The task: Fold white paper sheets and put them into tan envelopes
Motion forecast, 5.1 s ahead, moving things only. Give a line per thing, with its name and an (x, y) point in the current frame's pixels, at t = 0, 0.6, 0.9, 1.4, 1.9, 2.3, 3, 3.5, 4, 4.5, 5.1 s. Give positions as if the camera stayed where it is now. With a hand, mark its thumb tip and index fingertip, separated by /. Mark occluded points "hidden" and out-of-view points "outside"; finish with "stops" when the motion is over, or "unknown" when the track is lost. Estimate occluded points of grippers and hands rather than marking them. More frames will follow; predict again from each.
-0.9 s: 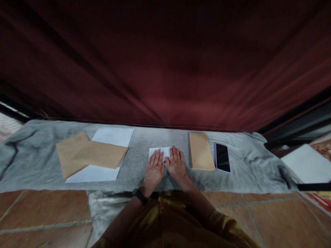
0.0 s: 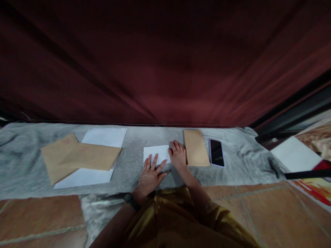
left hand: (164, 173)/(166, 161) (164, 173)/(165, 161) (163, 172)/(165, 161) (157, 177)/(157, 163) (157, 176)/(158, 164) (157, 176)/(158, 163) (157, 176)/(158, 163) (158, 178)/(158, 164) (157, 176)/(156, 163) (157, 161)/(157, 153) (156, 159)/(159, 150)
right hand: (170, 150)/(171, 143) (168, 155)/(167, 147) (167, 169)/(166, 159) (169, 172)/(167, 163) (170, 172)/(167, 163) (169, 172)/(167, 163) (169, 172)/(167, 162) (169, 171)/(168, 162) (169, 170)/(168, 161) (170, 171)/(167, 163) (159, 156)/(159, 148)

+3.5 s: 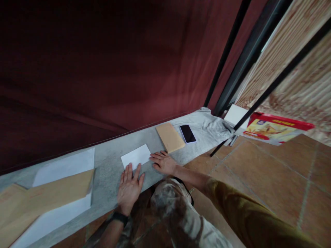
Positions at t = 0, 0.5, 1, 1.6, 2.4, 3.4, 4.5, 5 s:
left hand: (143, 176)/(140, 165) (142, 176)/(138, 165) (138, 163)/(136, 157) (138, 163)/(137, 154) (134, 163)/(128, 155) (141, 164)/(136, 155) (140, 163)/(136, 154) (152, 167)/(150, 156)
right hand: (153, 166)/(149, 160) (153, 165)/(150, 159) (153, 166)/(149, 160) (139, 158)/(137, 152) (142, 158)/(140, 150) (149, 155)/(147, 147) (149, 151)/(149, 156) (150, 150)/(152, 151)

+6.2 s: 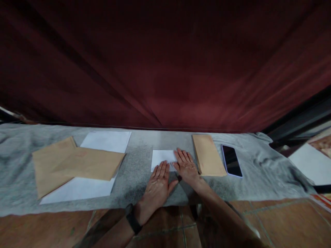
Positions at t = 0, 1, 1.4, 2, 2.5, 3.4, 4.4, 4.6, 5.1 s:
left hand: (176, 182)/(170, 165) (169, 165)/(164, 152) (168, 163)/(162, 151) (182, 183)/(182, 167) (180, 187)/(180, 169) (171, 184)/(163, 165) (167, 170)/(165, 156) (169, 168)/(169, 155) (169, 170)/(171, 158)
right hand: (175, 163)/(175, 152) (176, 165)/(176, 154) (179, 168)/(178, 155) (182, 167)/(178, 156) (182, 167)/(178, 156) (169, 166)/(168, 155) (171, 164)/(170, 154) (176, 160)/(173, 152) (181, 157)/(176, 150)

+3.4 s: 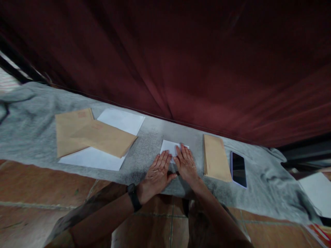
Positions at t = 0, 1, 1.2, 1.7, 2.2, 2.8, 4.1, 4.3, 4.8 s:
left hand: (176, 176)/(171, 156) (175, 162)/(175, 148) (176, 160)/(179, 148) (176, 162)/(180, 151) (177, 162)/(181, 152) (175, 161)/(180, 152) (183, 172)/(187, 160) (183, 175)/(185, 164) (180, 176)/(181, 167)
right hand: (176, 158)/(177, 148) (178, 157)/(178, 147) (183, 154)/(182, 146) (189, 153)/(185, 144) (188, 150)/(186, 144) (188, 148)/(187, 146) (192, 154)/(190, 152) (185, 152)/(181, 147) (177, 158)/(177, 148)

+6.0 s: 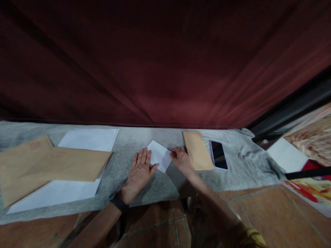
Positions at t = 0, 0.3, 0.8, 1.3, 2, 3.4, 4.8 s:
left hand: (156, 165)/(150, 152) (156, 165)/(152, 153) (161, 165)/(164, 153) (149, 149)/(151, 150) (150, 160)/(145, 151) (158, 163)/(152, 151) (154, 164)/(155, 151)
right hand: (172, 154)/(171, 152) (173, 154)/(172, 154) (171, 149)/(169, 148) (172, 148)/(169, 148) (172, 152)/(172, 144) (161, 163)/(163, 152) (156, 162)/(156, 152)

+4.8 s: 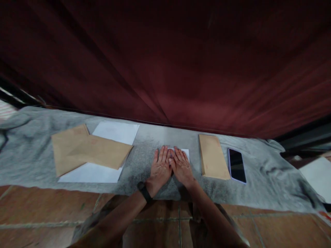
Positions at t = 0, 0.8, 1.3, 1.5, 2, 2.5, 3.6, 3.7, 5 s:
left hand: (169, 163)/(171, 150) (167, 165)/(167, 153) (170, 169)/(171, 156) (179, 184)/(178, 167) (176, 187)/(169, 167) (180, 185)/(176, 165) (179, 185)/(176, 168) (177, 183)/(176, 167) (172, 163)/(169, 151)
right hand: (171, 160)/(171, 151) (176, 161)/(178, 151) (179, 162)/(181, 152) (179, 163)/(181, 152) (179, 163)/(181, 152) (180, 163)/(182, 152) (173, 167)/(172, 156) (174, 166)/(172, 156) (179, 165)/(183, 154)

